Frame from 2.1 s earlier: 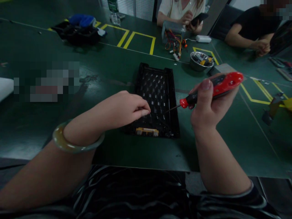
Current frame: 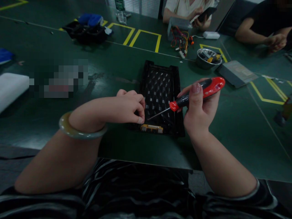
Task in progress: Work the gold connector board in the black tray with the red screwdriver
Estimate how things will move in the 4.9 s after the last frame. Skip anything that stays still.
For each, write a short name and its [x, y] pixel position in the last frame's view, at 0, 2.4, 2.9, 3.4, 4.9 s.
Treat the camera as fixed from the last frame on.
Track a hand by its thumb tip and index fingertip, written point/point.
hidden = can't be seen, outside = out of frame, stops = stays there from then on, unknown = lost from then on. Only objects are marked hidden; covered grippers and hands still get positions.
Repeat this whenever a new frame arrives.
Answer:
red and black screwdriver: [188, 99] [168, 85] [179, 86] [193, 76] [183, 82]
left hand: [142, 119]/[139, 120] [142, 121]/[140, 121] [150, 112]/[149, 111] [163, 124]/[164, 122] [160, 123]/[168, 120]
right hand: [195, 87]/[194, 87] [165, 84]/[176, 56] [169, 82]/[178, 69] [183, 73]/[197, 47] [178, 74]/[187, 61]

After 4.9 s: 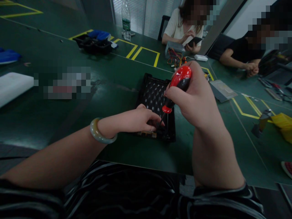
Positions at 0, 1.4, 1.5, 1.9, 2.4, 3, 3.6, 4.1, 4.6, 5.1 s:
red and black screwdriver: [173, 96] [170, 98] [170, 95] [171, 99] [176, 100] [174, 103] [181, 96] [175, 102] [173, 105] [176, 109]
left hand: [154, 128]/[162, 126] [155, 127]/[158, 125] [154, 126]/[158, 125] [155, 128]/[157, 126] [155, 129]/[156, 129] stops
right hand: [170, 89]/[176, 81] [165, 95]/[171, 83] [166, 95]/[171, 82] [167, 99]/[169, 84] [175, 105]/[173, 88] [172, 106]/[176, 90] [179, 103]/[181, 81] [173, 110]/[175, 87] [174, 115]/[171, 90] [172, 123]/[175, 101]

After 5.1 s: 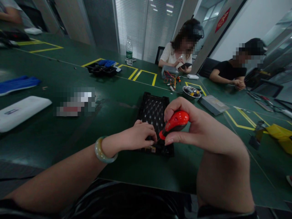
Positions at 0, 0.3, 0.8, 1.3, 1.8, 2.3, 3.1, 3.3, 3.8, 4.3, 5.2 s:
red and black screwdriver: [170, 127] [171, 122] [166, 120] [168, 120] [190, 97] [155, 113] [180, 108] [181, 110] [181, 111] [180, 112] [175, 114]
left hand: [154, 142]/[155, 144] [152, 145]/[154, 145] [151, 142]/[153, 145] [151, 142]/[153, 144] [148, 124]/[149, 126] [144, 112]/[144, 113] [154, 141]/[156, 138] [155, 140]/[157, 140] [157, 145]/[156, 144] [158, 147]/[157, 147] [157, 139]/[159, 139]
right hand: [167, 138]/[168, 120] [168, 128]/[169, 108] [167, 130]/[156, 102] [160, 128]/[161, 114] [187, 93]/[199, 87] [151, 113]/[156, 106] [176, 105]/[184, 99] [177, 106]/[184, 101] [176, 110]/[181, 104] [175, 114]/[180, 108] [170, 115]/[178, 111]

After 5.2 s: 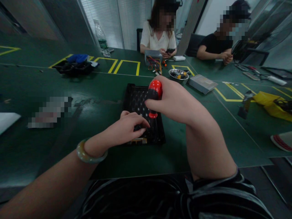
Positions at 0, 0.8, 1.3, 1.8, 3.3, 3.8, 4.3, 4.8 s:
red and black screwdriver: [154, 99] [163, 91] [167, 91] [168, 90] [158, 100] [155, 101] stops
left hand: [145, 130]/[148, 129] [149, 133]/[149, 126] [147, 130]/[147, 129] [149, 134]/[149, 137] [148, 132]/[146, 136] [148, 131]/[147, 136] [147, 136]/[148, 136] [148, 138]/[148, 137]
right hand: [149, 102]/[156, 95] [158, 88]/[167, 84] [162, 87]/[173, 81] [163, 86]/[175, 80] [152, 105]/[159, 96] [151, 105]/[158, 97] [150, 106]/[156, 98] [151, 108]/[155, 97]

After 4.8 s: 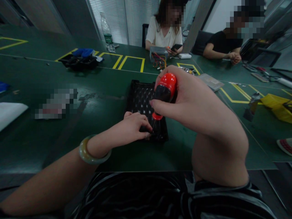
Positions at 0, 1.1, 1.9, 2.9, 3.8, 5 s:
red and black screwdriver: [162, 99] [160, 102] [162, 109] [173, 91] [144, 107] [142, 107]
left hand: [150, 135]/[150, 134] [152, 134]/[151, 132] [152, 135]/[152, 132] [152, 136]/[152, 132] [132, 97]/[130, 93] [129, 104]/[128, 93]
right hand: [158, 103]/[162, 93] [156, 107]/[153, 88] [151, 121]/[154, 102] [171, 83]/[176, 65] [143, 107]/[136, 108] [156, 108]/[161, 104]

